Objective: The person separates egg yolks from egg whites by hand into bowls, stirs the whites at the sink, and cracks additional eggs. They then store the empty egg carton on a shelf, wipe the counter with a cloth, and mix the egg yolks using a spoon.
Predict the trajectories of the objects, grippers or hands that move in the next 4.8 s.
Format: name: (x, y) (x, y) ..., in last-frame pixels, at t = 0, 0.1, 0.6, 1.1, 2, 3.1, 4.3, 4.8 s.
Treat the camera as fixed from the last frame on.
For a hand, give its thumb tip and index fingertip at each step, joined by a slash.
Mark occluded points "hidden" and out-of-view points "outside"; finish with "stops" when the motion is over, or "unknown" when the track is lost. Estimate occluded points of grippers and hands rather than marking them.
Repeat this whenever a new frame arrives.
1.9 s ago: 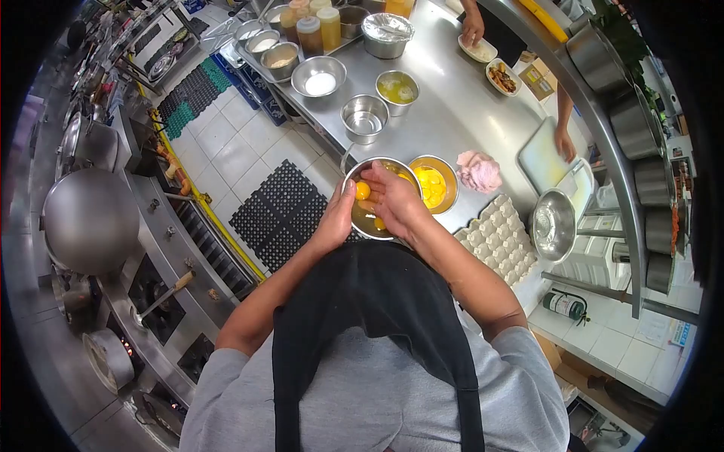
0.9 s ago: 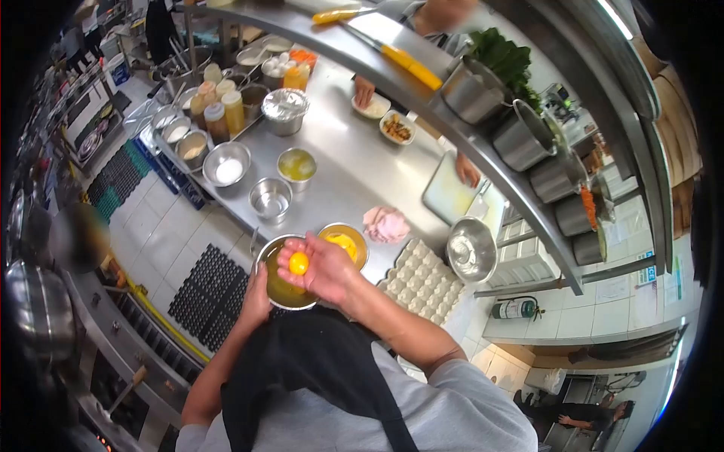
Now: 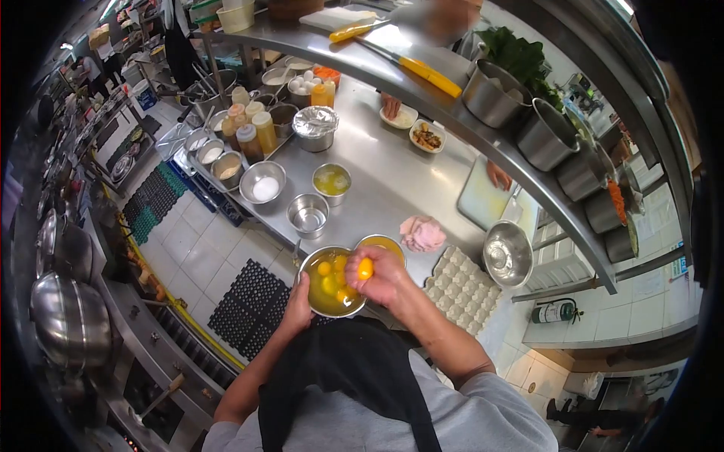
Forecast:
egg yolk: hidden hidden hidden hidden (312, 279) (341, 276) hidden hidden
right hand: (357, 250)/(361, 256) (370, 243)/(372, 248) (383, 236)/(378, 246) (386, 230)/(367, 234) (324, 251)/(309, 262) (339, 252)/(336, 262) (398, 226)/(385, 231) (333, 252)/(335, 271)

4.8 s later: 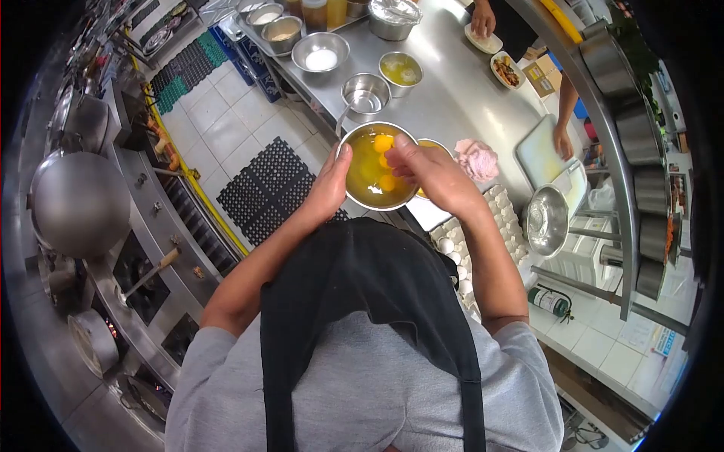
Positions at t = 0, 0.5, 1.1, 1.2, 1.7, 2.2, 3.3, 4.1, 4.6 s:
egg yolk: hidden (373, 187) (375, 144) (381, 145) (392, 171) (448, 167) hidden hidden hidden
egg yolk: hidden hidden hidden hidden hidden hidden (366, 181) (401, 160) (399, 172)
left hand: (341, 146)/(357, 144) (338, 151)/(350, 151) (331, 148)/(348, 145) (331, 149)/(350, 145) (338, 160)/(350, 160) (347, 156)/(364, 159) (350, 152)/(364, 150) stops
right hand: (408, 132)/(395, 159) (360, 152)/(356, 187) (406, 105)/(368, 117) (407, 107)/(372, 115) (390, 136)/(392, 149) (450, 138)/(455, 149) (376, 141)/(367, 161) (434, 117)/(391, 131) (408, 133)/(396, 147)

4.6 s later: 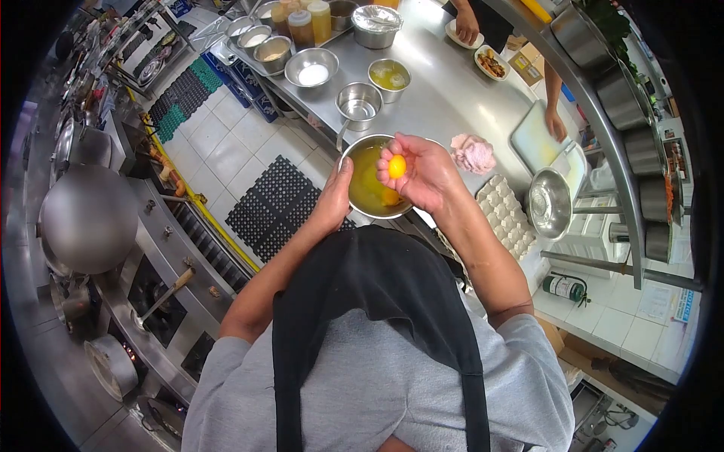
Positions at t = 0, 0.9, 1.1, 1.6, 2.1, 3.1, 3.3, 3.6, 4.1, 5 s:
egg yolk: hidden hidden hidden hidden (368, 190) (372, 180) (381, 168) (388, 161) (391, 155) hidden
right hand: (400, 131)/(391, 144) (437, 139)/(430, 152) (451, 126)/(442, 137) (374, 161)/(395, 181) (363, 141)/(373, 162) (368, 146)/(358, 172) (383, 130)/(366, 155) (389, 124)/(369, 146) (391, 123)/(371, 138) (434, 146)/(433, 160)

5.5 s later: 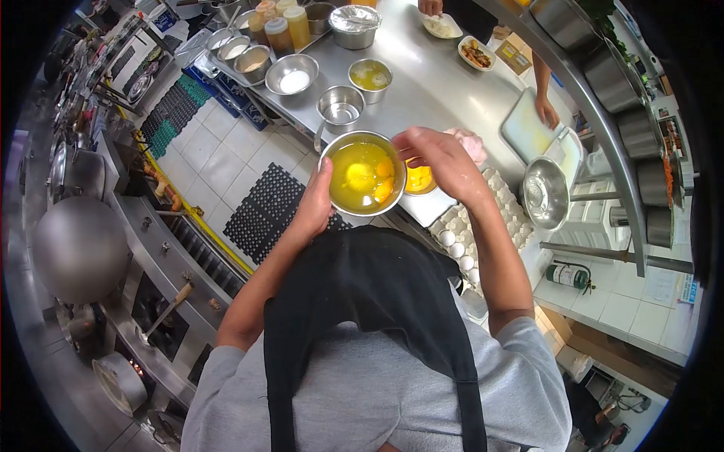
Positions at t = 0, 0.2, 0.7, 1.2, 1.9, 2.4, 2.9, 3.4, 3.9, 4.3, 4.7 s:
egg yolk: hidden hidden hidden (369, 203) (355, 202) (352, 201) (352, 197) stops
right hand: (415, 127)/(400, 141) (362, 166)/(365, 171) (363, 185)/(381, 186) (337, 172)/(358, 174) (344, 186)/(356, 190) (343, 181)/(354, 183) (347, 162)/(356, 179) (339, 170)/(350, 183) (338, 168)/(338, 181) (338, 167)/(339, 182) (336, 183)/(337, 190)

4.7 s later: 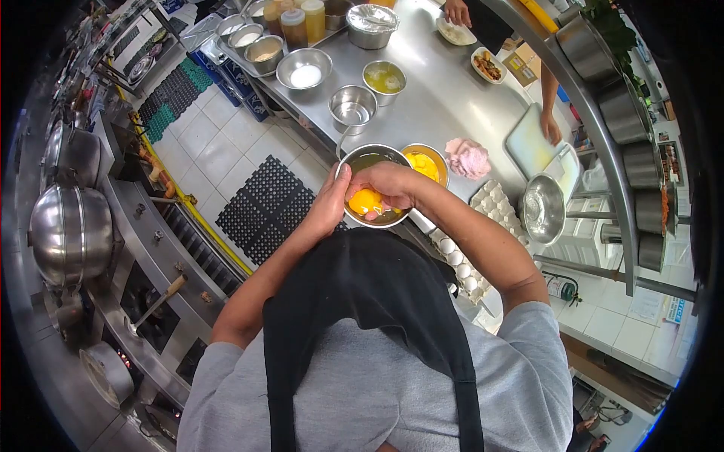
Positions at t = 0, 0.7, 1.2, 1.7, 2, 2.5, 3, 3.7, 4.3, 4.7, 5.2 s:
steel bowl of cracked eggs: (377, 185) (376, 185) (377, 186) (376, 186) (375, 184) (374, 182) (383, 182) (390, 173) (385, 164) (392, 168) (389, 174)
metal fork: (339, 145) (341, 143) (342, 143) (338, 144) (338, 142) (336, 141) (347, 142) (350, 136) (347, 123) (358, 123) (354, 130)
egg yolk: (364, 200) (366, 197) (372, 196) (363, 196) (363, 195) (378, 187) (395, 178) (450, 164) hidden hidden hidden
egg yolk: hidden hidden hidden hidden hidden hidden (395, 206) (406, 193) (404, 183) (413, 185) (408, 190)
left hand: (342, 165)/(356, 169) (344, 164)/(357, 168) (345, 167)/(352, 168) (341, 166)/(351, 171) (340, 164)/(354, 169) (338, 162)/(349, 158) (349, 163)/(353, 165) (355, 153)/(369, 156) (353, 147)/(369, 154) (362, 147)/(375, 151) (355, 152)/(369, 158)
right hand: (349, 187)/(348, 195) (355, 175)/(353, 186) (360, 170)/(357, 187) (346, 187)/(346, 194) (346, 185)/(347, 189) (359, 170)/(360, 177) (377, 159)/(379, 169) (441, 143)/(442, 148) (454, 137)/(439, 152) (447, 168)/(438, 167) (421, 164)/(405, 163)

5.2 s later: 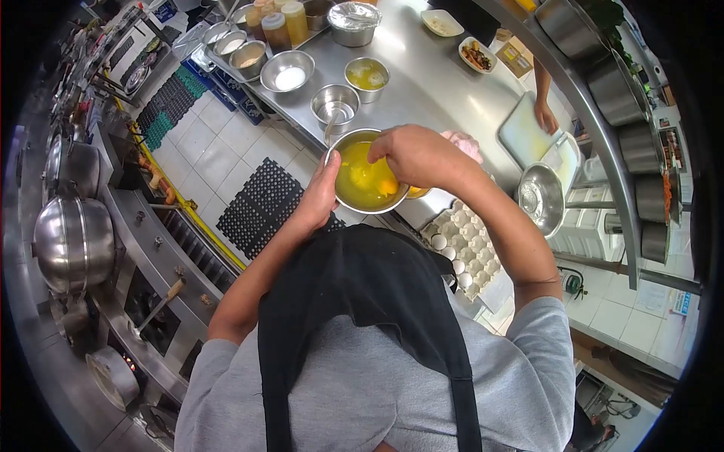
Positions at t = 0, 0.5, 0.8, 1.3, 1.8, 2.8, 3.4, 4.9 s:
steel bowl of cracked eggs: (368, 171) (362, 170) (362, 168) (359, 168) (357, 171) (357, 178) (361, 176) (398, 183)
metal fork: (329, 129) (323, 128) (321, 127) (318, 127) (316, 130) (316, 138) (321, 136) (359, 147)
egg yolk: (388, 186) (379, 178) (375, 175) (370, 177) (366, 179) (356, 190) (372, 173) (432, 176)
left hand: (330, 152)/(348, 156) (326, 151)/(342, 152) (327, 150)/(341, 150) (321, 149)/(335, 147) (319, 152)/(332, 149) (322, 162)/(333, 159) (325, 159)/(336, 156) (365, 165)/(377, 165)
right hand: (396, 159)/(380, 159) (376, 165)/(363, 166) (381, 158)/(379, 156) (373, 165)/(360, 165) (356, 156)/(369, 160) (338, 177)/(338, 190) (351, 154)/(352, 167) (413, 162)/(413, 165)

